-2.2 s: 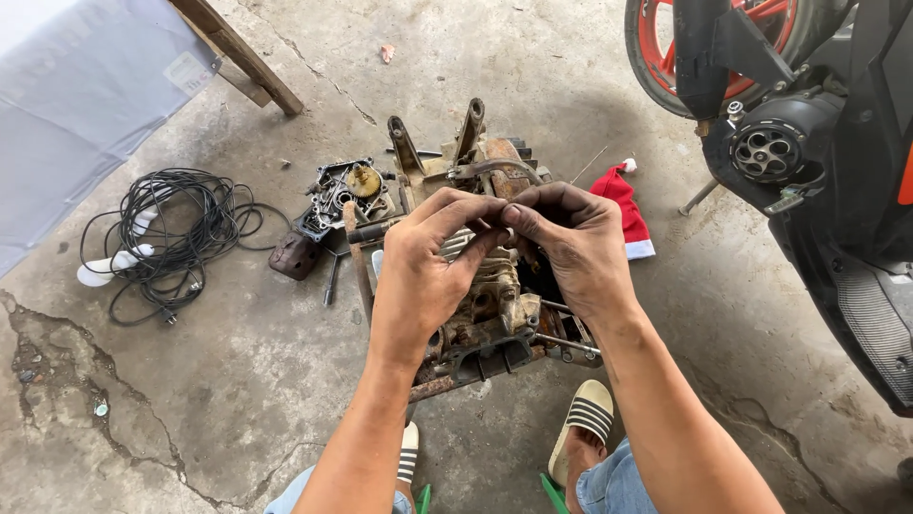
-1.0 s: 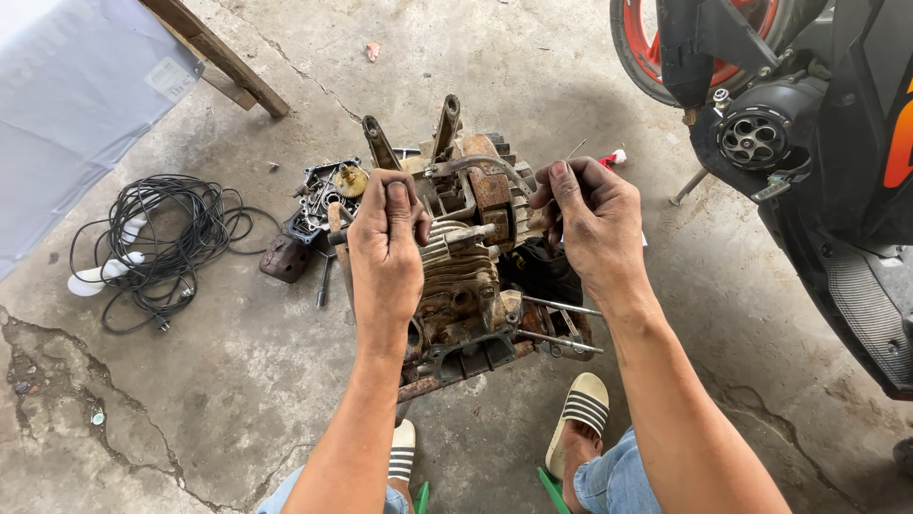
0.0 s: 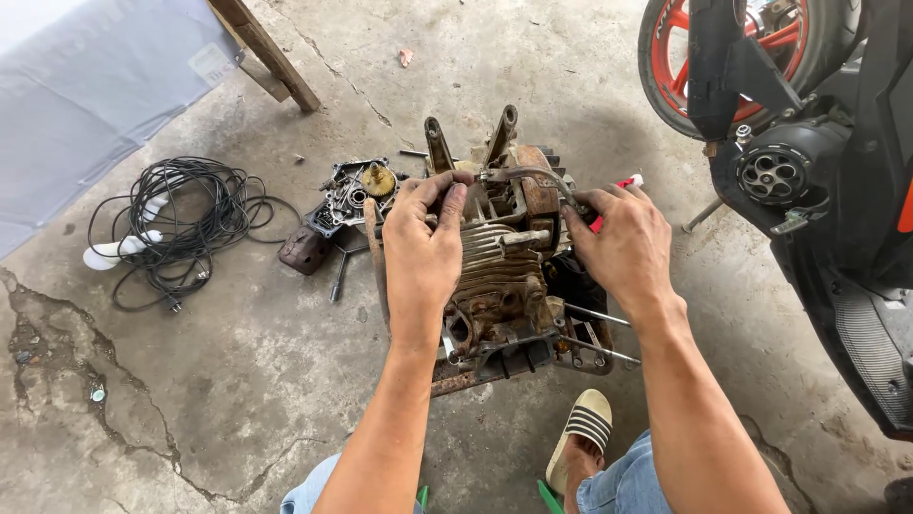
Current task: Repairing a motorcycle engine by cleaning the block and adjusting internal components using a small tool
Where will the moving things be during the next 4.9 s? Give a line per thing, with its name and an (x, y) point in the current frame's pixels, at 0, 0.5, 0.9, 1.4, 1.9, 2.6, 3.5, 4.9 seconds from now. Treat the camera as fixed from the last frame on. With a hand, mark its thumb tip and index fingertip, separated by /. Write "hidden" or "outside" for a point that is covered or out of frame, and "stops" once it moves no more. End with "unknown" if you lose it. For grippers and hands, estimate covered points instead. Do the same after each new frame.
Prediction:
thin metal linkage rod: (575, 207) (583, 194) (571, 209) (540, 101) (483, 107) (551, 142) hidden hidden
curved metal governor arm: (524, 171) (532, 156) (519, 178) (508, 126) (506, 137) (525, 168) (520, 176) hidden
left hand: (471, 192)/(488, 194) (472, 211)/(488, 206) (452, 213)/(467, 202) (448, 200)/(446, 188) (431, 198)/(423, 179) (448, 195)/(449, 183) (448, 194)/(451, 186) (454, 196)/(456, 183)
right hand: (590, 185)/(596, 169) (579, 184)/(582, 175) (571, 218)/(573, 211) (541, 103)/(532, 95) (497, 107)/(492, 103) (549, 168)/(543, 120) (521, 175)/(522, 165) (516, 181)/(520, 159)

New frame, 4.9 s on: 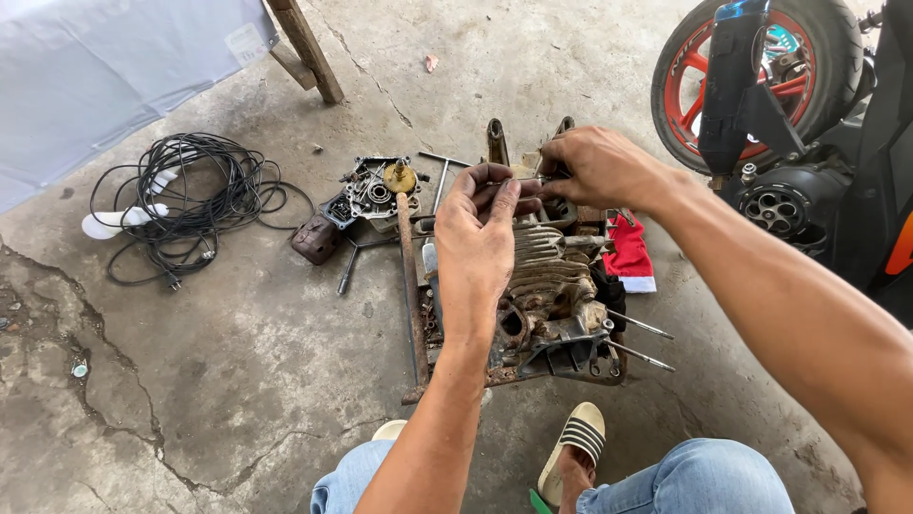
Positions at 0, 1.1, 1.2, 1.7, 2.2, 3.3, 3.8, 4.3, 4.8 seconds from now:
thin metal linkage rod: hidden hidden hidden hidden hidden hidden hidden (581, 141) (560, 125)
curved metal governor arm: hidden hidden hidden hidden hidden hidden (547, 172) (562, 174) (549, 129)
left hand: (513, 186)/(514, 176) (579, 231)/(575, 218) (581, 233)/(579, 221) (564, 232)/(575, 212) (560, 233)/(572, 209) (522, 227)/(521, 221) (524, 230)/(520, 224) (537, 222)/(531, 223) (531, 229)/(513, 210)
right hand: (545, 188)/(549, 169) (555, 180)/(538, 163) (556, 178)/(538, 164) (547, 179)/(543, 162) (550, 182)/(560, 160) (554, 167)/(537, 151) (557, 180)/(547, 153) (565, 178)/(580, 170) (558, 131)/(567, 108)

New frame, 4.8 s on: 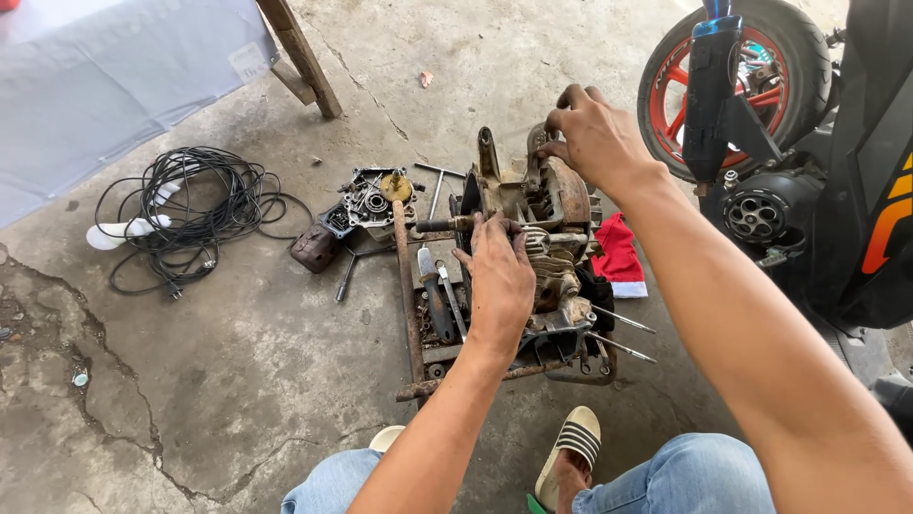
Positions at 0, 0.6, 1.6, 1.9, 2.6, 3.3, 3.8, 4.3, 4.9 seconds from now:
thin metal linkage rod: (547, 139) (527, 125) (574, 152) (583, 161) (627, 156) (582, 220) (569, 186) (570, 181) hidden
curved metal governor arm: (536, 143) (537, 140) (560, 172) (565, 171) (567, 158) (571, 175) (560, 174) (553, 169) hidden
left hand: (521, 236)/(504, 220) (527, 229)/(516, 228) (524, 229)/(523, 229) (523, 231)/(521, 233) (524, 230)/(521, 235) (525, 232)/(524, 236) (526, 232)/(523, 236) (523, 229)/(518, 232) (525, 230)/(502, 222)
right hand: (546, 145)/(553, 124) (518, 163)/(538, 166) (602, 184)/(597, 154) (606, 196)/(609, 173) (645, 124)/(644, 136) (597, 222)/(590, 214) (564, 191)/(566, 183) (559, 194)/(562, 160) (531, 197)/(529, 172)

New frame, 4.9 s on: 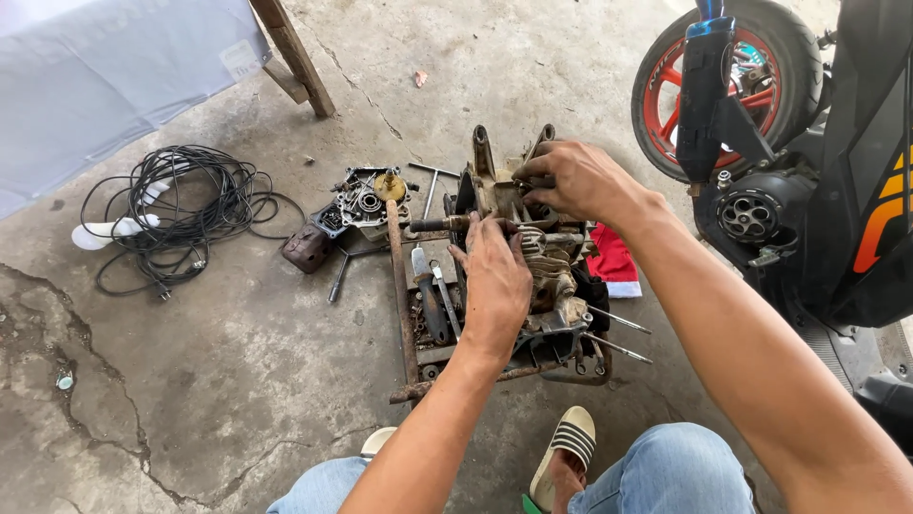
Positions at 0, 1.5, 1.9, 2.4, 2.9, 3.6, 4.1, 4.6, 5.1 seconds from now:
thin metal linkage rod: hidden (609, 175) (612, 183) (608, 237) (606, 234) (601, 201) (603, 202) (620, 199) (589, 195)
curved metal governor arm: hidden (563, 143) (584, 142) (591, 172) (585, 172) (575, 153) (573, 153) (605, 158) (579, 157)
left hand: (519, 230)/(497, 222) (524, 185)/(522, 183) (518, 190)/(519, 185) (501, 193)/(505, 173) (488, 194)/(493, 187) (511, 192)/(511, 182) (514, 182)/(517, 176) (520, 179)/(523, 175) (510, 186)/(514, 173)
right hand: (527, 197)/(524, 172) (621, 218)/(608, 190) (604, 224)/(599, 208) (595, 296)/(580, 287) (595, 295)/(584, 289) (591, 249)/(584, 242) (591, 251)/(587, 242) (597, 254)/(595, 215) (576, 261)/(560, 213)

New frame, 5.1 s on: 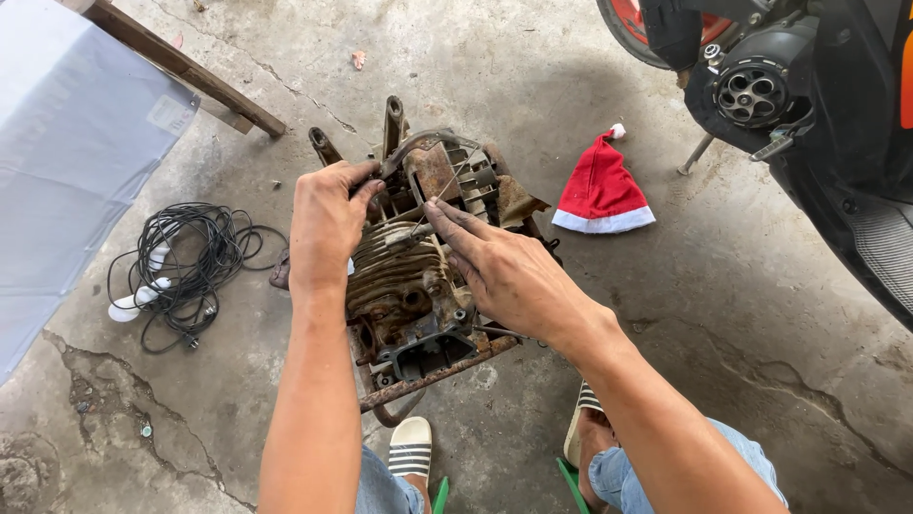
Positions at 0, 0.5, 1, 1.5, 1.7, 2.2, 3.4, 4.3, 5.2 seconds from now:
thin metal linkage rod: (455, 176) (437, 188) (446, 198) (438, 203) (431, 190) (439, 137) (431, 137) (404, 69) (415, 122)
curved metal governor arm: (424, 137) (425, 148) (425, 158) (417, 159) (425, 156) (426, 157) (417, 156) (402, 130) (412, 148)
left hand: (383, 187)/(386, 168) (381, 180)/(389, 169) (369, 209)/(380, 195) (372, 206)/(382, 192) (358, 196)/(375, 179) (382, 199)/(377, 167) (392, 212)/(407, 206) (390, 222)/(405, 216) (395, 223)/(408, 213)
right hand: (460, 259)/(428, 208) (457, 250)/(430, 202) (471, 199)/(471, 173) (457, 194)/(462, 191) (464, 190)/(473, 189) (471, 183)/(467, 164) (477, 181)/(476, 188) (445, 100)/(446, 96) (467, 141)/(468, 134)

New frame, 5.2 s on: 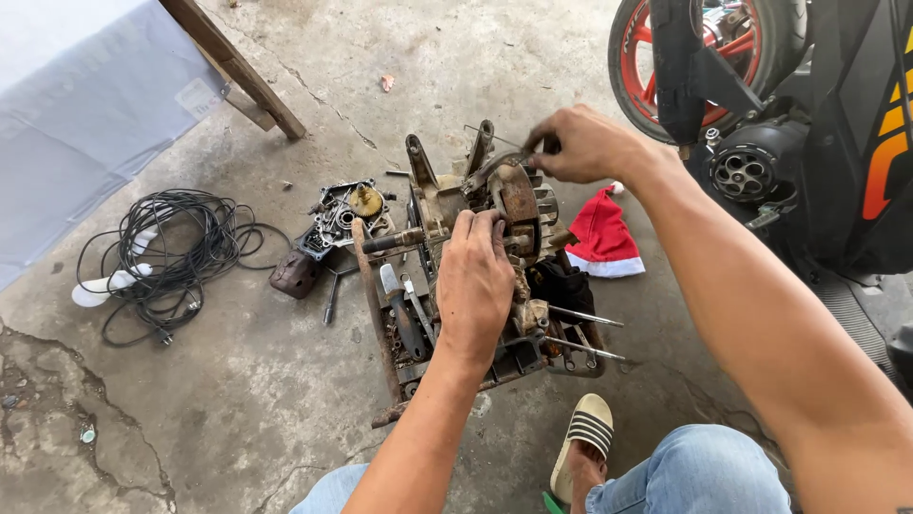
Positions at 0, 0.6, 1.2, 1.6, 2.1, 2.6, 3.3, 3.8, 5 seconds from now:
thin metal linkage rod: (496, 138) (500, 171) hidden hidden hidden hidden hidden (517, 178) (493, 178)
curved metal governor arm: (499, 160) (489, 175) hidden hidden hidden hidden hidden (522, 162) (513, 161)
left hand: (496, 220)/(500, 214) (498, 225)/(504, 212) (500, 224)/(507, 211) (505, 215)/(512, 212) (501, 225)/(512, 203) (489, 250)/(509, 214) (503, 226)/(524, 214) (455, 180)/(455, 184) (501, 189)/(492, 181)
right hand: (535, 163)/(532, 158) (492, 184)/(486, 162) (472, 192)/(470, 176) (463, 195)/(465, 177) (464, 185)/(470, 177) (476, 190)/(461, 174) (475, 168)/(477, 160) (573, 189)/(573, 174) (527, 214)/(519, 183)

